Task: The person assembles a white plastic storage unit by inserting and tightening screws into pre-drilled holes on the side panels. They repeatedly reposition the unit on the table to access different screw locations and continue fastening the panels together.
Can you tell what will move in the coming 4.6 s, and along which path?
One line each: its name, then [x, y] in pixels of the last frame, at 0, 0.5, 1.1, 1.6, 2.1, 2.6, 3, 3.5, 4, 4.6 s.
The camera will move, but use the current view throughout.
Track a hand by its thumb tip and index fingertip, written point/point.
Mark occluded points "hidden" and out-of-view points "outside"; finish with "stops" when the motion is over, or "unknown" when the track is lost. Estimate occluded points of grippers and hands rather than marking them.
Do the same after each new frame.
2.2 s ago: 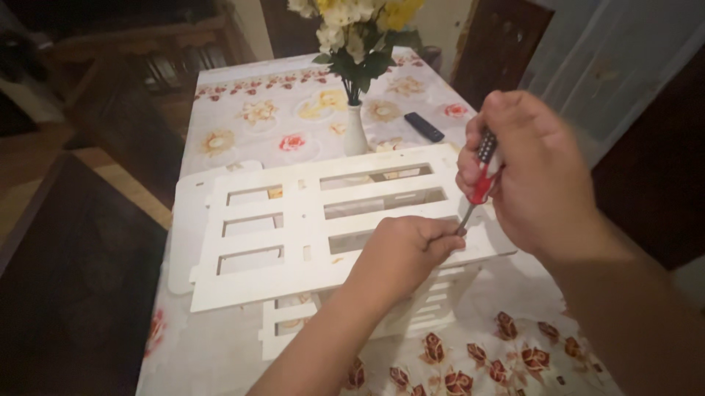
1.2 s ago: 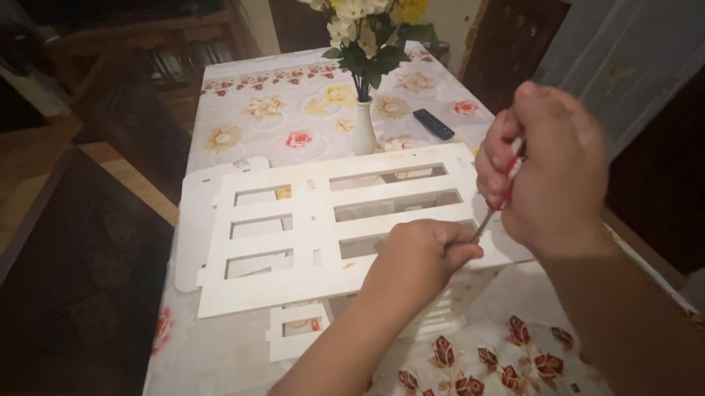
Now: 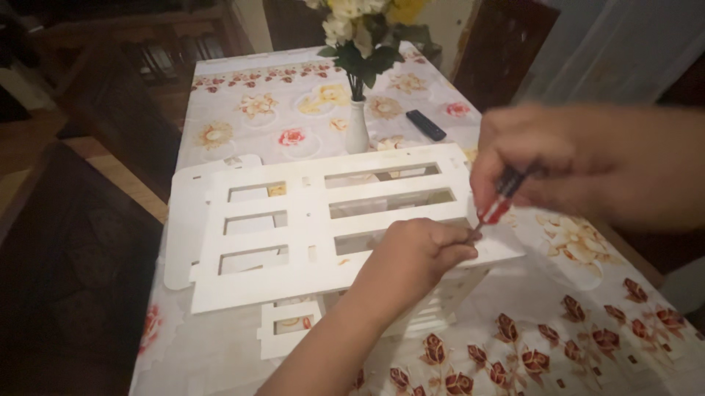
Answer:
red, white and blue screwdriver: [499, 204] [483, 202] [476, 187] [480, 186] [473, 176] [479, 181] [474, 176] [479, 183] stops
left hand: [474, 254]/[475, 238] [464, 251]/[463, 242] [455, 244]/[455, 233] [457, 246]/[451, 237] [458, 240]/[446, 235] [452, 235]/[453, 223] [451, 237]/[451, 225] [456, 238]/[448, 232] [457, 241]/[455, 226] [457, 240]/[455, 229]
right hand: [496, 194]/[477, 186] [480, 161]/[523, 155] [461, 171]/[446, 141] [504, 174]/[468, 162] [454, 143]/[496, 127] [488, 155]/[454, 160] [479, 138]/[495, 147] [463, 163]/[473, 129] [510, 154]/[467, 157] [477, 147]/[492, 143]

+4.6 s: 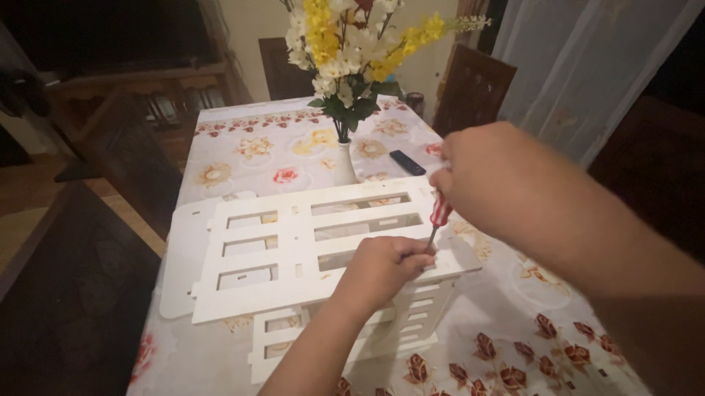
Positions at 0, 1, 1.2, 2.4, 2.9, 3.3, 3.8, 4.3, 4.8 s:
left hand: [430, 262]/[429, 253] [431, 267]/[427, 258] [430, 267]/[428, 258] [433, 271]/[421, 266] [432, 269]/[418, 267] [432, 270]/[427, 262] stops
right hand: [437, 182]/[451, 179] [462, 187]/[431, 187] [436, 189]/[448, 170] [463, 197]/[419, 195] [438, 166]/[448, 169] [450, 191]/[407, 187] [460, 192]/[457, 192] [428, 201]/[437, 171] [475, 189]/[432, 188]

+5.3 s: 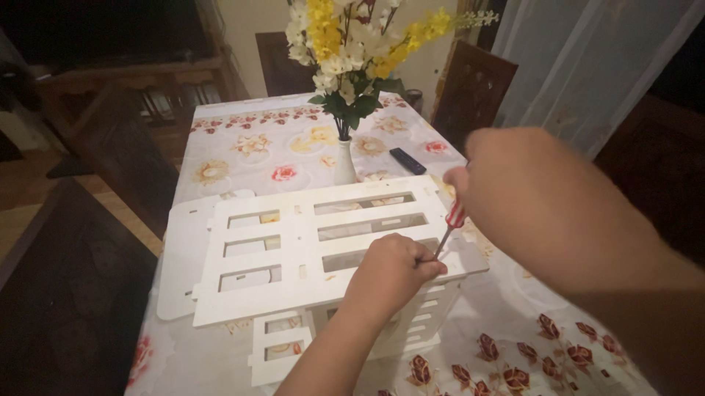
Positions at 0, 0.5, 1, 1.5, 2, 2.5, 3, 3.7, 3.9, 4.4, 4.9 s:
red, white and blue screwdriver: [457, 213] [451, 215] [452, 213] [451, 211] [442, 225] [452, 217] [459, 235] [473, 236] [484, 232] [518, 204] [309, 379]
left hand: [443, 269]/[434, 263] [442, 272]/[431, 267] [444, 273]/[435, 265] [441, 271]/[435, 268] [441, 274]/[434, 266] [443, 275]/[432, 267] [443, 274]/[433, 267] [440, 273]/[432, 268] [444, 274]/[433, 269] [450, 261]/[427, 262] outside
right hand: [462, 189]/[486, 194] [432, 211]/[440, 177] [475, 194]/[460, 202] [443, 179]/[462, 170] [411, 202]/[419, 172] [458, 211]/[425, 195] [458, 220]/[457, 199] [471, 218]/[487, 201] [487, 241]/[473, 211] [527, 227]/[533, 199] outside/[310, 378]

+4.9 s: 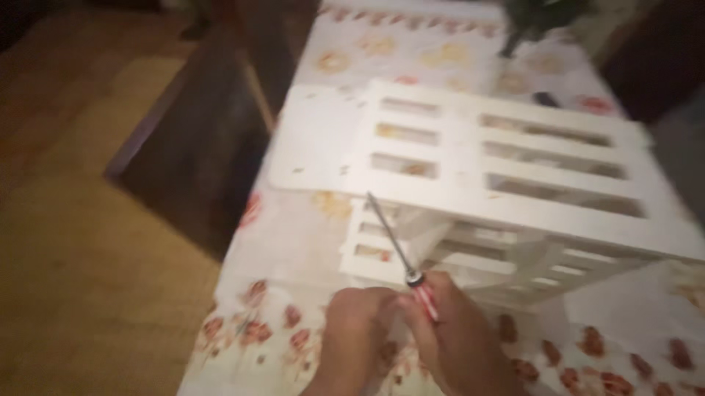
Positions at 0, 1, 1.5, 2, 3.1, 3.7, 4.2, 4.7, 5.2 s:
red, white and blue screwdriver: [422, 293] [317, 351] [464, 244] outside [670, 54] [656, 63] [648, 76] [653, 71] [659, 69]
left hand: [393, 315]/[392, 309] [232, 322]/[244, 333] [403, 225]/[416, 199] [645, 158]/[649, 149] [601, 125]/[596, 123] [608, 128]/[603, 123] [603, 130]/[598, 129] [600, 134]/[594, 134] [605, 130]/[598, 127]
right hand: [407, 304]/[421, 293] [319, 362]/[329, 351] [473, 269]/[472, 249] outside [677, 2]/outside outside/[658, 30] [672, 45]/[689, 50] [651, 46]/[641, 22] outside/[663, 47]

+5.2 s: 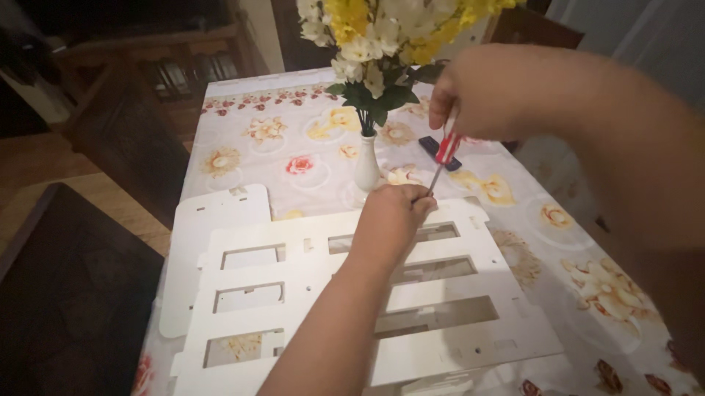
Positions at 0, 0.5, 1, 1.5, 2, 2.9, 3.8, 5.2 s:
red, white and blue screwdriver: [447, 148] [437, 153] [443, 153] [439, 156] [438, 154] [437, 150] [442, 150] [432, 150]
right hand: [471, 132]/[444, 128] [415, 119]/[453, 140] [462, 135]/[412, 123] [440, 132]/[450, 132] [421, 130]/[441, 104] [421, 124]/[470, 125] [453, 119]/[417, 106] [426, 117]/[449, 109]

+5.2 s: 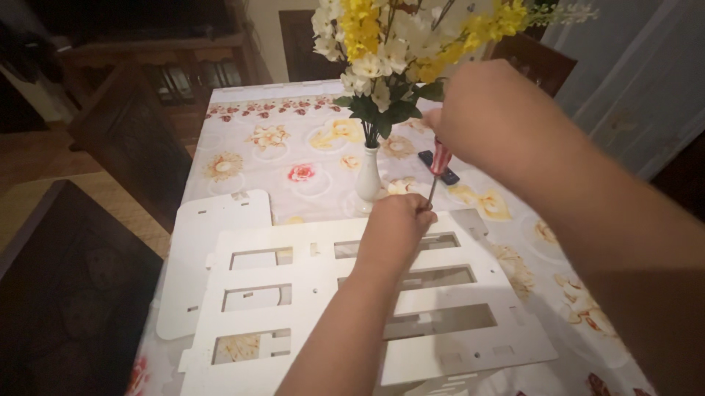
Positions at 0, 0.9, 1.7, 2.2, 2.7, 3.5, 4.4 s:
red, white and blue screwdriver: [441, 160] [440, 165] [443, 167] [452, 172] [439, 170] [438, 157] [438, 160]
right hand: [437, 128]/[458, 121] [452, 150]/[409, 134] [454, 148]/[429, 145] [464, 162]/[462, 146] [415, 153]/[420, 119] [434, 126]/[469, 129] [432, 132]/[472, 122]

